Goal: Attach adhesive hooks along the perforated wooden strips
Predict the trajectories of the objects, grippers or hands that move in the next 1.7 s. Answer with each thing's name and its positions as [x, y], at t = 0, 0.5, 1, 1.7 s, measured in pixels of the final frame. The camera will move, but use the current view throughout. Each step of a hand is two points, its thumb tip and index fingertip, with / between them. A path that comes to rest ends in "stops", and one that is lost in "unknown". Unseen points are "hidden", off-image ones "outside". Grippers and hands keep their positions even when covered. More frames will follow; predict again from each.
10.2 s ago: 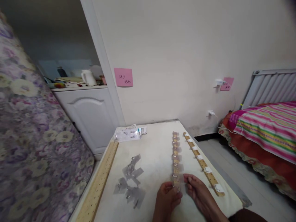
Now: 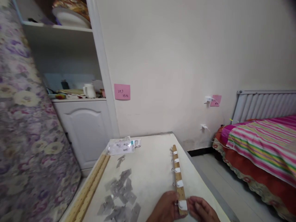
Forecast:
wooden strip for white hooks: [179, 178] [148, 186] [146, 190] [143, 186]
left hand: [180, 196]/[186, 197] [152, 211]/[155, 216] outside/[144, 218] [152, 214]/[143, 197]

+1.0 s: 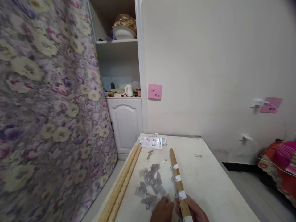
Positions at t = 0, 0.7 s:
wooden strip for white hooks: [179, 184] [175, 179]
left hand: [170, 213]/[175, 209] [185, 209]/[174, 189]
right hand: [190, 198]/[181, 199] [184, 200]/[179, 191]

